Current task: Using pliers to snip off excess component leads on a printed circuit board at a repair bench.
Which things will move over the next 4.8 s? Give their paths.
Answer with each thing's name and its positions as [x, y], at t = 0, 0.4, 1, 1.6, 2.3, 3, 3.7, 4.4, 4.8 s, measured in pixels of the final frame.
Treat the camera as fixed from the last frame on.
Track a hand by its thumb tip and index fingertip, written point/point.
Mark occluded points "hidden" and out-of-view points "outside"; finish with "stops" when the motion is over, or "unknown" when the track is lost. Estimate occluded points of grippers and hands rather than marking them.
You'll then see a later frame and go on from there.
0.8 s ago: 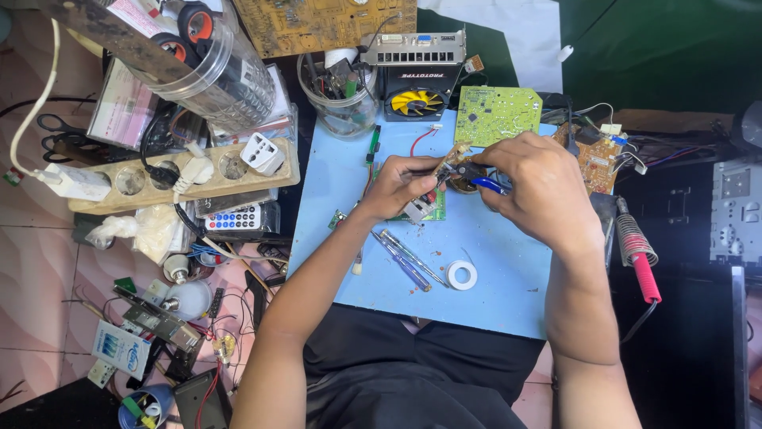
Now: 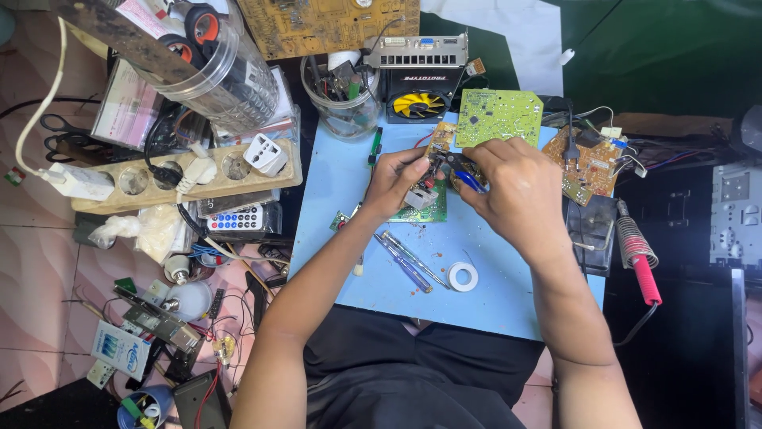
blue-handled cutting pliers: [466, 173] [483, 179] [473, 179] [459, 173] [466, 173] [466, 173] [462, 171] [462, 173] [468, 178]
left hand: [427, 161]/[443, 147] [438, 177]/[453, 164] [435, 161]/[453, 180] [427, 160]/[439, 143] [432, 171]/[440, 143] [429, 169]/[438, 142] [428, 167]/[438, 148] [437, 166]/[435, 134] [444, 178]/[440, 137]
right hand: [458, 181]/[469, 156] [485, 187]/[481, 160] [465, 186]/[476, 165] [454, 183]/[468, 158] [462, 182]/[469, 159] [460, 181]/[468, 157] [463, 178]/[465, 159] [452, 177]/[462, 155] [462, 184]/[470, 159]

